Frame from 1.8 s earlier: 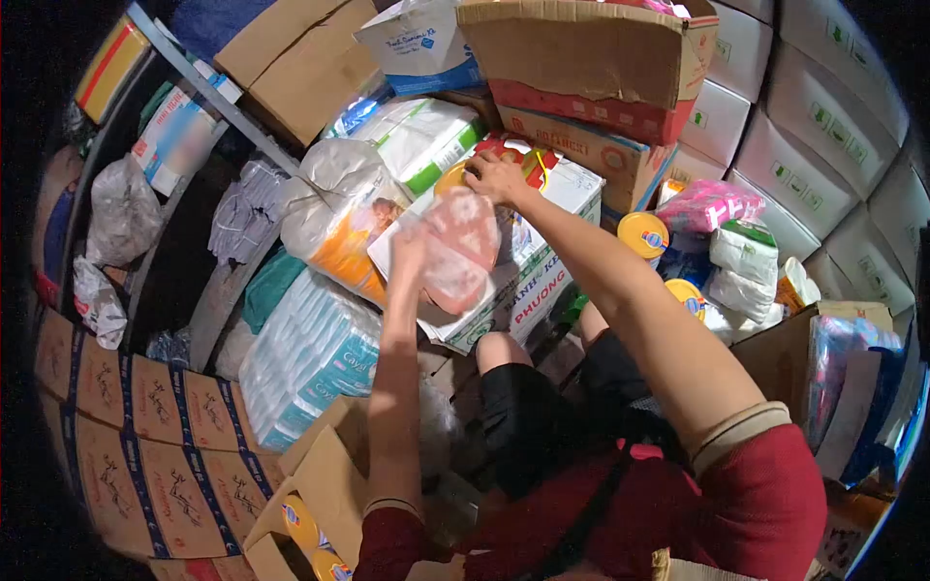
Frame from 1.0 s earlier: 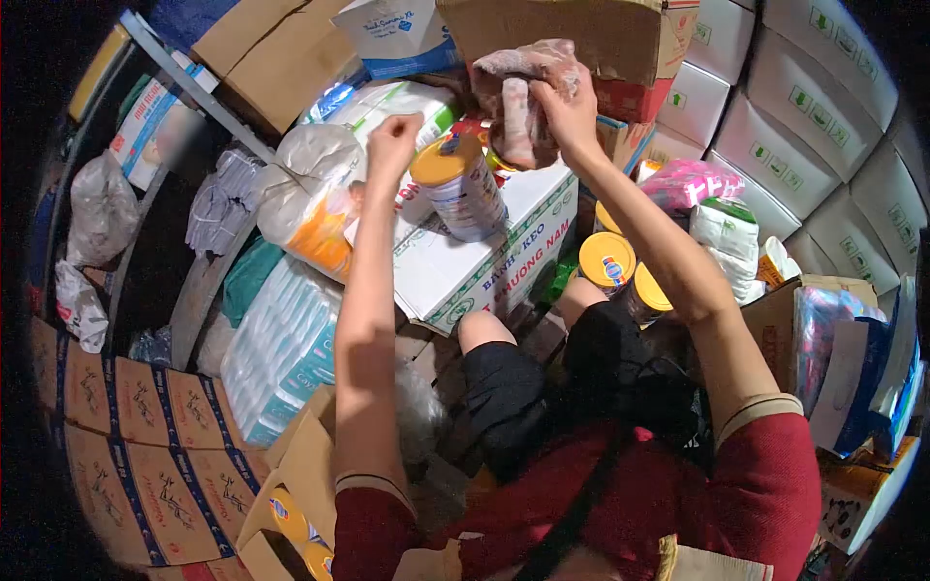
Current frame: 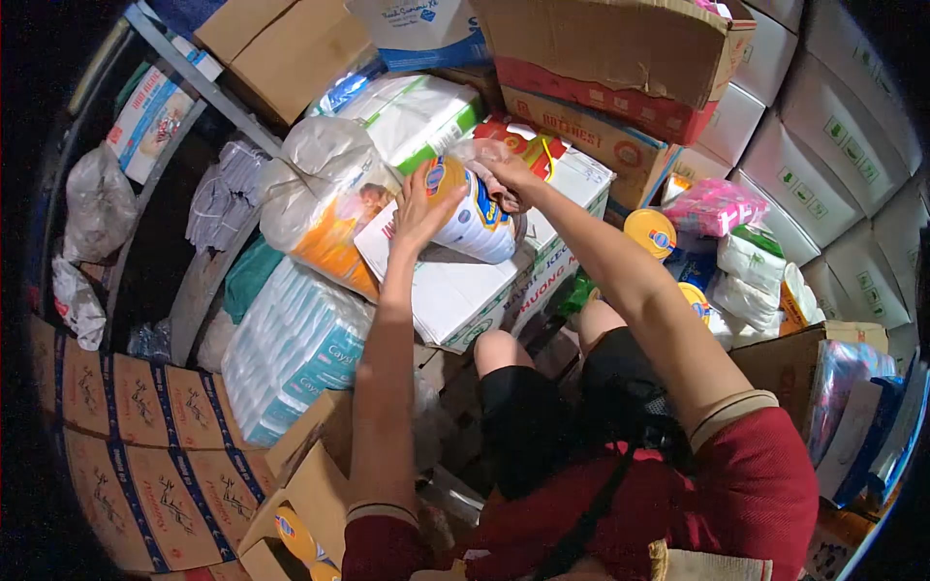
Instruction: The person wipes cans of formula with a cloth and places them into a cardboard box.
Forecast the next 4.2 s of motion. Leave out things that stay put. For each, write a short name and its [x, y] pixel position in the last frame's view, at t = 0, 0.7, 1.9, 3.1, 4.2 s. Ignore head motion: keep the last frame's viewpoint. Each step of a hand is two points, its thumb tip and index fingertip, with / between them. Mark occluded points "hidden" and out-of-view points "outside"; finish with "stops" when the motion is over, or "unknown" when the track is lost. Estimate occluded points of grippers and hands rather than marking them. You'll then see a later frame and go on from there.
pink patterned cloth: [491, 167] [510, 173] [442, 179] [574, 84] [525, 133]
left hand: [461, 190]/[422, 162] [485, 191]/[435, 159] [413, 136]/[414, 144] [487, 174]/[463, 148] [463, 175]/[425, 173]
right hand: [474, 155]/[471, 151] [506, 174]/[517, 164] [443, 165]/[453, 140] [572, 43]/[555, 35] [524, 95]/[540, 84]

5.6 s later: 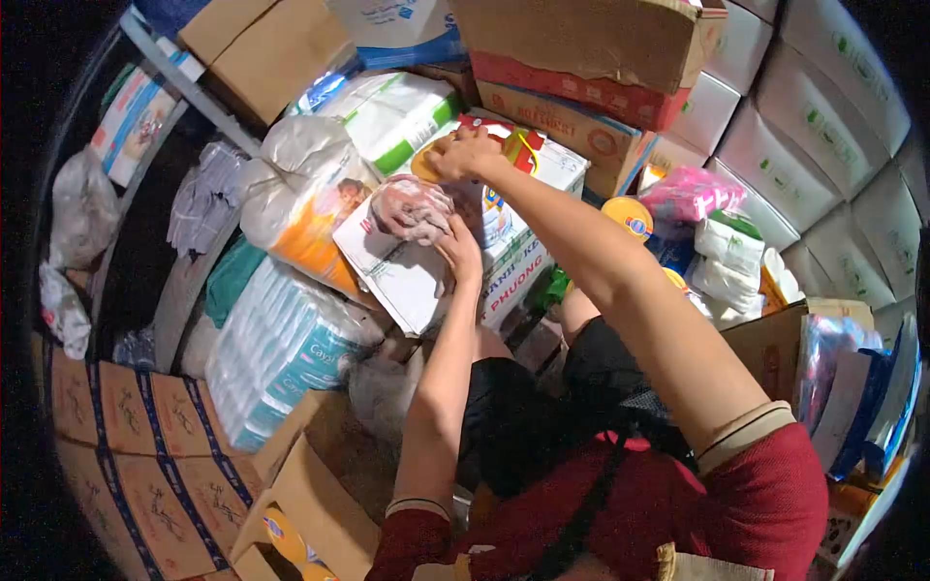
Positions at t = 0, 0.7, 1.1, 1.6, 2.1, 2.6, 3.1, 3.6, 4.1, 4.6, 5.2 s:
pink patterned cloth: [413, 209] [469, 211] [500, 256] [352, 202] [416, 220] [417, 188] [409, 232] [351, 176] [389, 239] stops
formula can with yellow lid: [468, 196] [458, 181] [455, 191] [459, 200] [460, 200] [458, 201] [455, 198] [458, 197] [460, 206] [460, 196] [452, 208]
left hand: [449, 217]/[435, 212] [490, 226]/[470, 205] [500, 262]/[493, 237] [354, 191]/[358, 191] [421, 222]/[414, 215] [412, 161]/[423, 160] [409, 213]/[418, 219] [363, 192]/[357, 192] [428, 147]/[402, 138] [480, 187]/[434, 148] [472, 219]/[403, 156]
right hand: [431, 157]/[437, 143] [428, 153]/[440, 139] [424, 167]/[440, 142] [426, 169]/[439, 144] [426, 170]/[436, 146] [428, 180]/[436, 153] [428, 170]/[437, 149] [429, 173]/[437, 151] [437, 162]/[443, 135] [501, 151]/[495, 145] [499, 194]/[493, 207]

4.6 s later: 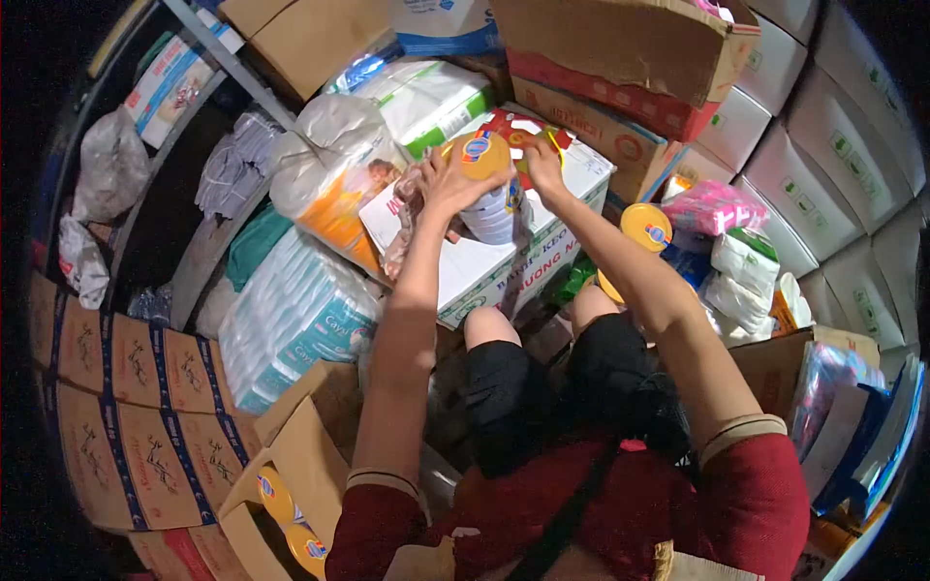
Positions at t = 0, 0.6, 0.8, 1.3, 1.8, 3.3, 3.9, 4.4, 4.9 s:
formula can with yellow lid: [484, 186] [477, 196] [477, 198] [446, 236] [205, 560] outside outside stops
left hand: [504, 179]/[464, 138] [493, 209]/[432, 143] [500, 215]/[433, 152] [461, 240]/[377, 178] [176, 495]/[100, 467] outside outside [304, 576]/[261, 562] [447, 274]/[431, 212]
right hand: [528, 147]/[523, 140] [523, 188]/[517, 201] [520, 190]/[516, 203] [523, 212]/[517, 196] [528, 213]/[516, 200] [528, 209]/[513, 198] [525, 218]/[512, 207] [511, 233]/[509, 209] [564, 215]/[558, 198]

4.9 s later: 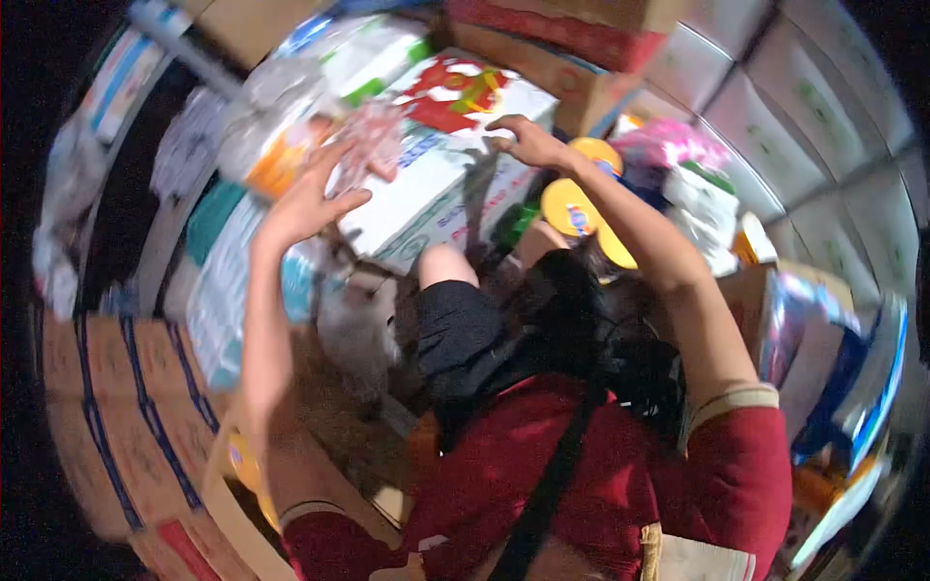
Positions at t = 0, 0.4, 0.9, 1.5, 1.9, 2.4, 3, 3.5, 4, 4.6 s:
pink patterned cloth: [371, 142] [371, 142] [371, 142] [371, 142] [371, 142] [371, 142] [371, 142] [369, 150] [316, 140] [406, 27]
formula can with yellow lid: [616, 244] [616, 244] [615, 244] [619, 242] [632, 238] [580, 129] [407, 131] [415, 123] [418, 125] [373, 132]
left hand: [363, 200]/[348, 144] [454, 206]/[432, 151] [447, 203]/[432, 155] [447, 201]/[435, 155] [447, 201]/[433, 156] [450, 195]/[417, 152] [350, 170]/[337, 156] [381, 155]/[348, 128] [267, 105]/[269, 114] [292, 29]/[306, 14]
right hand: [493, 143]/[488, 128] [624, 182]/[625, 156] [602, 260]/[616, 204] [605, 249]/[628, 204] [619, 239]/[638, 193] [574, 127]/[564, 58] [382, 136]/[376, 76] [383, 126]/[389, 66] [377, 120]/[393, 64] outside

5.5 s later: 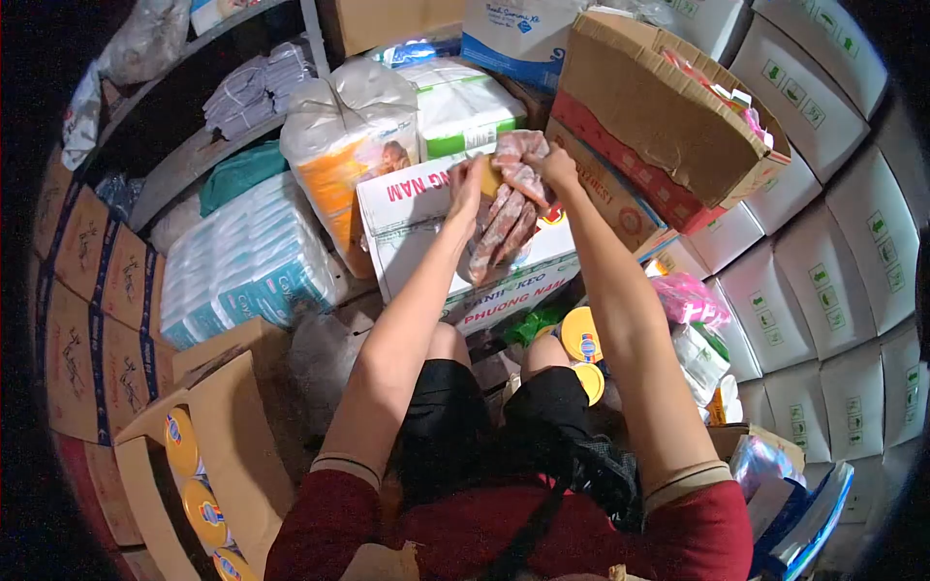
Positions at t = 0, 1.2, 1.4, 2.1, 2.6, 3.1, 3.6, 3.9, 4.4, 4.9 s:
pink patterned cloth: [513, 196] [542, 194] [554, 228] [506, 242] [512, 216] [536, 176] [538, 200] [540, 219] [514, 255] [488, 232]
formula can with yellow lid: [497, 208] [500, 210] [505, 208] [475, 193] [477, 197] [502, 215] [500, 204] [506, 198] stops
left hand: [473, 161]/[468, 160] [457, 172]/[467, 172] [486, 148]/[475, 149] [476, 147]/[474, 150] [485, 153]/[474, 145] [519, 175]/[500, 150] [501, 165]/[481, 145] stops
right hand: [522, 157]/[542, 146] [543, 159]/[557, 154] [577, 189]/[586, 190] [522, 256]/[529, 226] [512, 194]/[520, 179] [538, 159]/[548, 147] [532, 206]/[558, 183] [545, 232]/[553, 199] [518, 274]/[506, 256] [482, 252]/[476, 242]

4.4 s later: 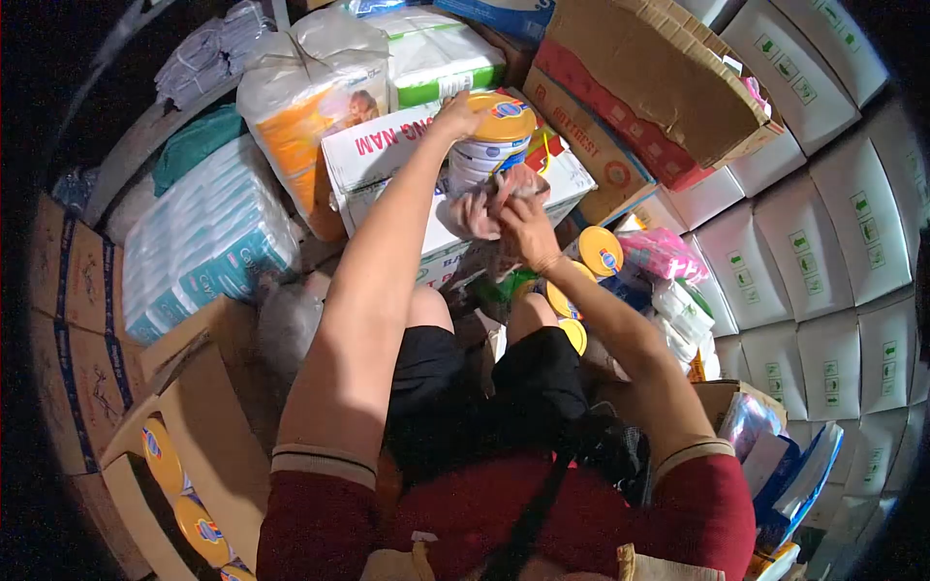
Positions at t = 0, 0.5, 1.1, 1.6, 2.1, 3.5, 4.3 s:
pink patterned cloth: [498, 208] [471, 184] [464, 124] [429, 145] [439, 161] [482, 115] [503, 100]
formula can with yellow lid: [490, 145] [493, 145] [504, 164] [501, 149] [519, 144] [506, 155] [521, 159]
left hand: [490, 113]/[464, 92] [485, 112]/[464, 92] [485, 77]/[467, 35] [425, 93]/[425, 93] [469, 142]/[446, 132] [516, 98]/[502, 76] [520, 59]/[523, 61]
right hand: [507, 228]/[494, 209] [469, 205]/[461, 194] [513, 48]/[510, 33] [475, 129]/[502, 100] [527, 125]/[543, 101] [517, 142]/[542, 104] [532, 166]/[564, 120]

